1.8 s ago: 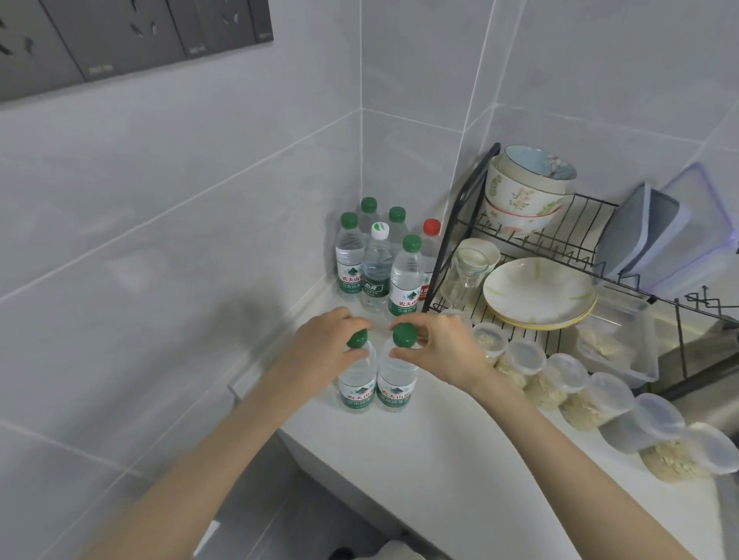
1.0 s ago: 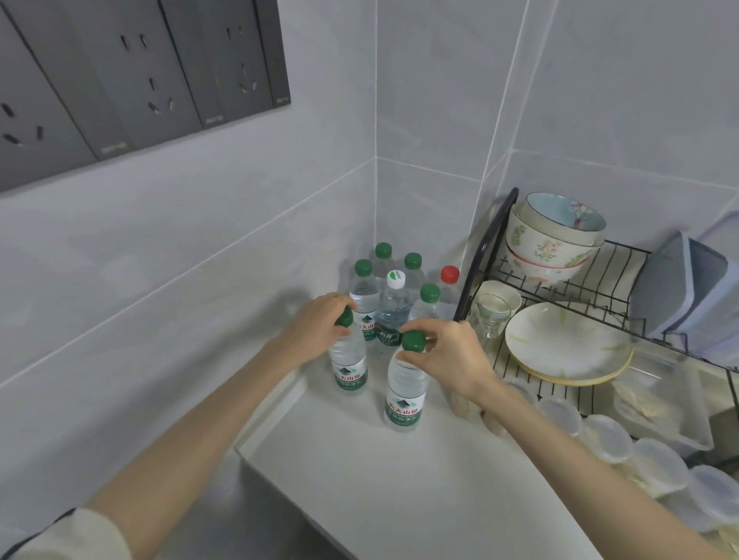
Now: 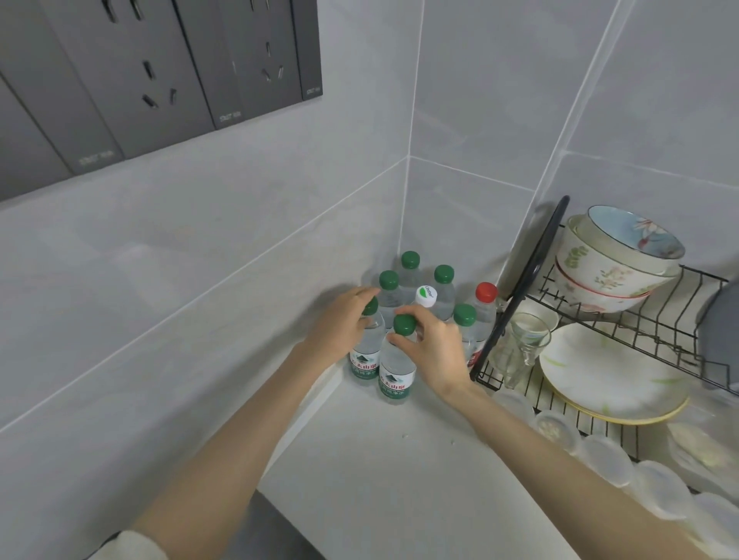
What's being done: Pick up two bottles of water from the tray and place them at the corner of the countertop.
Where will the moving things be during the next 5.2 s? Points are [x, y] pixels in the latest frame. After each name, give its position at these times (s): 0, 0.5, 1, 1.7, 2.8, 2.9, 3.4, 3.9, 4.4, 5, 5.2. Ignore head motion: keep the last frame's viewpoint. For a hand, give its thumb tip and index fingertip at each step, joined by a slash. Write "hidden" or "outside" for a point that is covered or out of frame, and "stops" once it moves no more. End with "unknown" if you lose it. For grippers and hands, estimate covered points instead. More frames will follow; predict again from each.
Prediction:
left hand: [367, 319]/[375, 286] [357, 316]/[360, 290] [419, 448]/[426, 415] outside unknown
right hand: [391, 336]/[398, 314] [421, 341]/[432, 309] [530, 462]/[523, 424] outside unknown

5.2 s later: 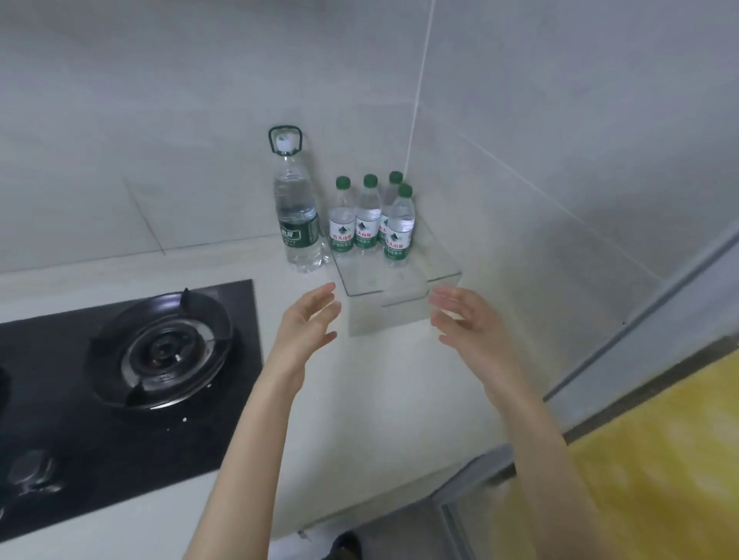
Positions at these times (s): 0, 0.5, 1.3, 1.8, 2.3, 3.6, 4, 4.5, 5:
small green-capped water bottle: [400, 225] [400, 225] [394, 225] [360, 201] [317, 207] [262, 238] [218, 257] outside hidden
small green-capped water bottle: [342, 216] [342, 216] [342, 216] [342, 216] [342, 216] [335, 168] [292, 184] [124, 342] hidden
left hand: [336, 301]/[336, 284] [373, 259]/[350, 229] [360, 273]/[339, 237] [376, 242]/[319, 204] [348, 221]/[324, 204] [301, 230]/[259, 212] [271, 247]/[207, 223] [96, 430]/outside unknown
right hand: [431, 310]/[433, 289] [409, 215]/[410, 197] [389, 196]/[393, 186] [354, 159]/[363, 139] [326, 111]/[313, 112] [324, 125]/[333, 104] [274, 122]/[277, 87] [23, 299]/outside unknown

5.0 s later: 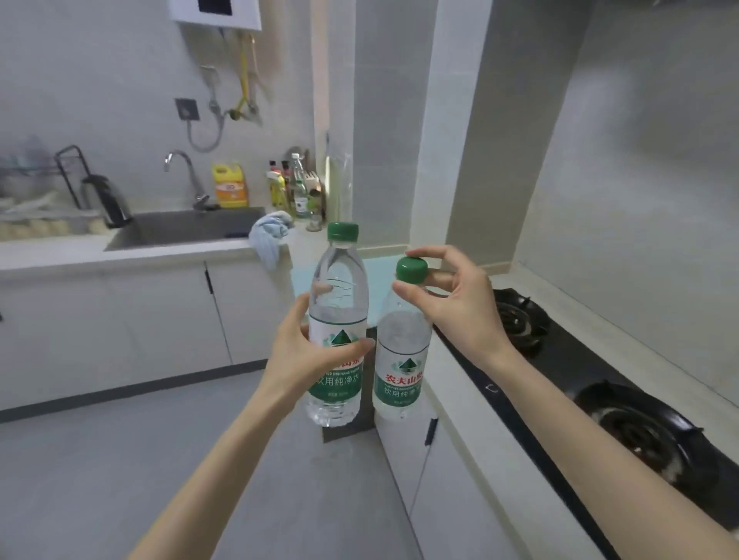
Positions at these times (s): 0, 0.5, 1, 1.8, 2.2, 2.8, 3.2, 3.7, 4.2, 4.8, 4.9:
small green-capped water bottle: [337, 327] [53, 302] outside outside outside outside outside outside outside outside outside
small green-capped water bottle: [403, 341] [135, 304] [3, 255] outside outside outside outside outside stops
left hand: [370, 347]/[341, 294] [96, 313]/[53, 272] outside outside outside outside outside outside outside outside outside
right hand: [396, 289]/[408, 257] [114, 258]/[128, 229] outside outside outside outside outside outside stops

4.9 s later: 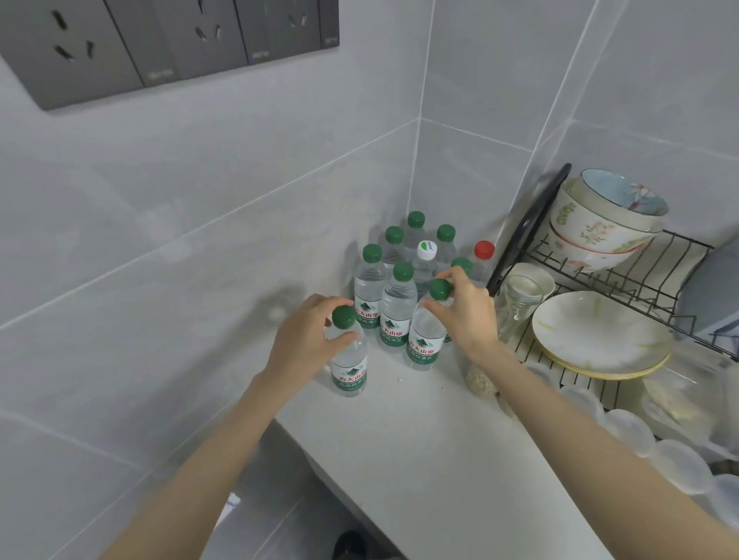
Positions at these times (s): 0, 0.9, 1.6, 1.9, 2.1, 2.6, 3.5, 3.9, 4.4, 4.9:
small green-capped water bottle: [348, 351] [351, 312] [348, 318] [348, 318] [348, 318] [348, 318] hidden hidden hidden hidden
left hand: [358, 335]/[353, 305] [352, 288]/[352, 271] [384, 288]/[384, 252] [403, 346]/[401, 311] [412, 394]/[413, 357] outside/[459, 558] unknown
right hand: [424, 299]/[440, 280] [423, 299]/[440, 282] [494, 291]/[497, 267] [531, 355]/[525, 332] [540, 407]/[534, 379] outside unknown

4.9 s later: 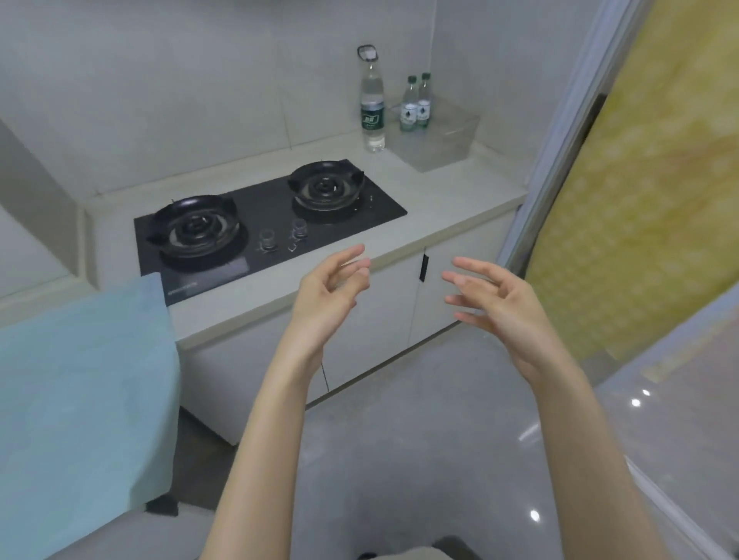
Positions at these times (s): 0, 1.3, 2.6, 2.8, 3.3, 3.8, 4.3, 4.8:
small green-capped water bottle: [409, 104] [409, 104] [413, 100] [411, 104] [415, 103] [415, 68] [403, 83] [394, 91]
left hand: [363, 268]/[367, 244] [433, 105]/[430, 97] [425, 124]/[408, 113] [424, 124]/[408, 115] [429, 114]/[410, 107] [434, 77]/[413, 60] [424, 77]/[406, 65] [416, 82]/[396, 72]
right hand: [458, 275]/[452, 257] [475, 96]/[471, 87] [417, 85]/[415, 76] [412, 87]/[410, 77] [414, 86]/[414, 76] [422, 32]/[420, 19] [421, 49]/[417, 44] [426, 83]/[423, 74]

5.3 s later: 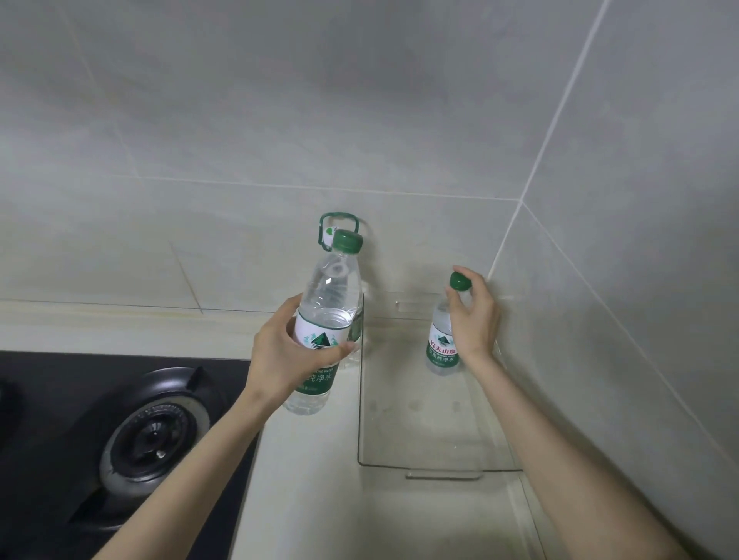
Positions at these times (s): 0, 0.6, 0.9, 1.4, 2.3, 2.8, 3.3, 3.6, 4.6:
small green-capped water bottle: [324, 323] [56, 412] outside hidden hidden hidden hidden hidden hidden
small green-capped water bottle: [448, 324] [232, 350] outside hidden hidden hidden hidden hidden hidden
left hand: [351, 350]/[324, 309] [136, 440]/[59, 372] outside unknown
right hand: [450, 291]/[453, 271] [209, 253]/[211, 203] outside unknown

